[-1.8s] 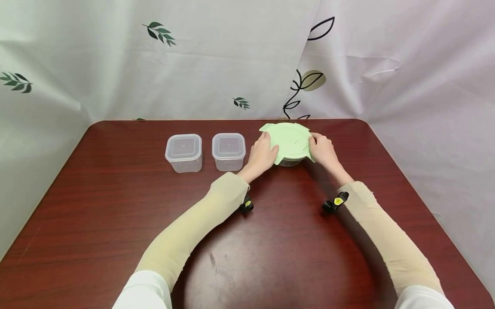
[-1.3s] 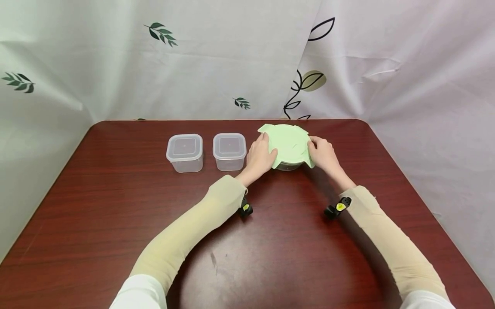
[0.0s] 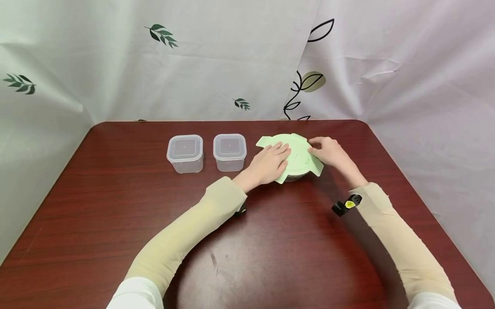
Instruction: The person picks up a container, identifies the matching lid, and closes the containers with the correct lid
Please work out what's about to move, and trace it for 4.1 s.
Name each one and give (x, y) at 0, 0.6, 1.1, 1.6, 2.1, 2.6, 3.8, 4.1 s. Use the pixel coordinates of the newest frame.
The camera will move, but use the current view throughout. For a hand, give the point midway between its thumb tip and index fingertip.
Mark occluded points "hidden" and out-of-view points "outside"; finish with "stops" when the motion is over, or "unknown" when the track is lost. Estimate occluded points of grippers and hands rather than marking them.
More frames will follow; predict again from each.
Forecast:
right hand: (307, 143) (292, 136) (293, 137) (294, 136) (299, 140) (309, 164) (308, 176) (306, 176)

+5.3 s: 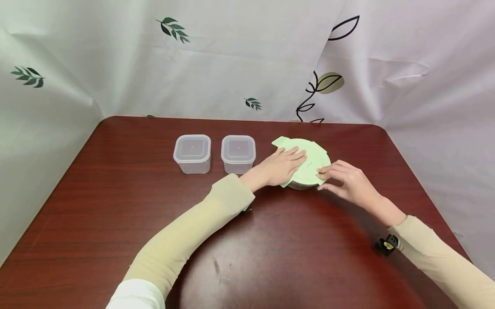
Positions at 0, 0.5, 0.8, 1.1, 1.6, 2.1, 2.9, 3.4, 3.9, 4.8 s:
left hand: (302, 164) (302, 167) (303, 166) (302, 166) (288, 155) (286, 150) (284, 149) (285, 149) (290, 153) (297, 185)
right hand: (317, 185) (317, 182) (310, 160) stops

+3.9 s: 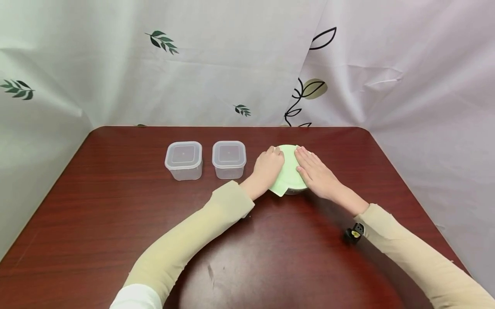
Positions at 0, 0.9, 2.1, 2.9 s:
left hand: (278, 156) (286, 186) stops

